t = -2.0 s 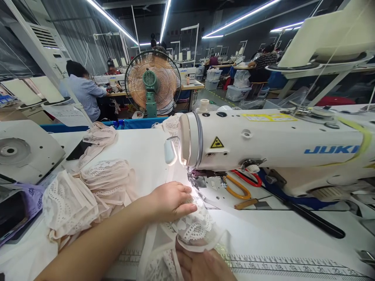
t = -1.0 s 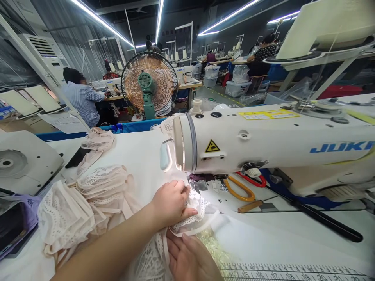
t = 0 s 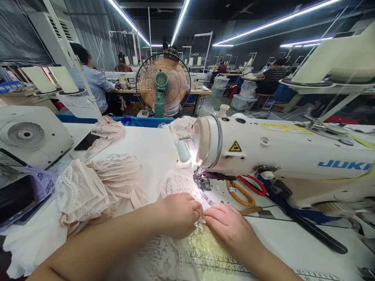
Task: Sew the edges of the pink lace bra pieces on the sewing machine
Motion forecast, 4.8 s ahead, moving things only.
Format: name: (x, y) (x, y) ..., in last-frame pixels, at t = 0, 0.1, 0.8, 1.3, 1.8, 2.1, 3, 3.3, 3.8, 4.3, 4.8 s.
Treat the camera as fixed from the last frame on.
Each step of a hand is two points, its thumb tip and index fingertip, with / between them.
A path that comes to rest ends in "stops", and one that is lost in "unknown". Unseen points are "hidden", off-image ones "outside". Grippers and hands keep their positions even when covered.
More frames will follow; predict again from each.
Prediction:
pink lace bra piece: (173, 226) (174, 224) (170, 216) (169, 207) (172, 200) (169, 198) (178, 205) (180, 204) (181, 203) (181, 200) (185, 199)
left hand: (193, 228)/(197, 219) (195, 229)/(198, 218) (192, 202)/(194, 202) (187, 186)/(191, 186) (188, 194)/(191, 195) (189, 192)/(186, 195) (181, 198)/(189, 185) (182, 194)/(190, 184) (181, 194)/(187, 185) (187, 203)/(181, 191) (191, 218)/(183, 186)
right hand: (210, 219)/(204, 222) (209, 217)/(203, 219) (212, 216)/(199, 203) (213, 216)/(199, 203) (214, 215)/(199, 202) (214, 223)/(211, 199) (202, 207)/(205, 219) (203, 205)/(203, 216) (204, 204)/(201, 209) (214, 226)/(205, 227) (204, 222)/(202, 220)

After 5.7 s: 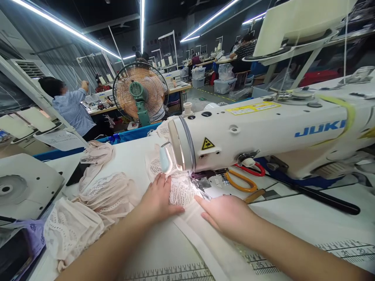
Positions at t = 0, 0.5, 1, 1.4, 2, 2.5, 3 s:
pink lace bra piece: (182, 195) (182, 191) (186, 193) (185, 191) (185, 187) (175, 182) (171, 173)
left hand: (183, 210)/(169, 178) (178, 194)/(174, 171) (197, 215)/(190, 194) (204, 221)/(191, 192) (198, 214)/(190, 186) (209, 253)/(208, 226) (196, 214)/(200, 210)
right hand: (206, 211)/(198, 198) (201, 209)/(195, 191) (224, 236)/(211, 222) (228, 241)/(215, 232) (230, 240)/(217, 232) (234, 238)/(219, 234) (221, 220)/(207, 211)

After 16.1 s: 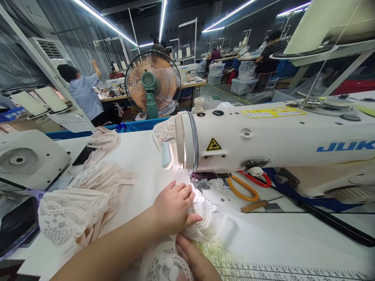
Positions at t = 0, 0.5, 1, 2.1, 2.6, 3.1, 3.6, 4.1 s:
pink lace bra piece: (179, 234) (178, 230) (177, 231) (172, 231) (173, 232) (170, 227) (170, 226) (168, 224)
left hand: (202, 220)/(195, 194) (198, 210)/(192, 187) (187, 220)/(188, 207) (186, 208)/(182, 214) (192, 213)/(187, 214) (188, 204)/(190, 207) (190, 208)/(193, 204) (185, 203)/(194, 203)

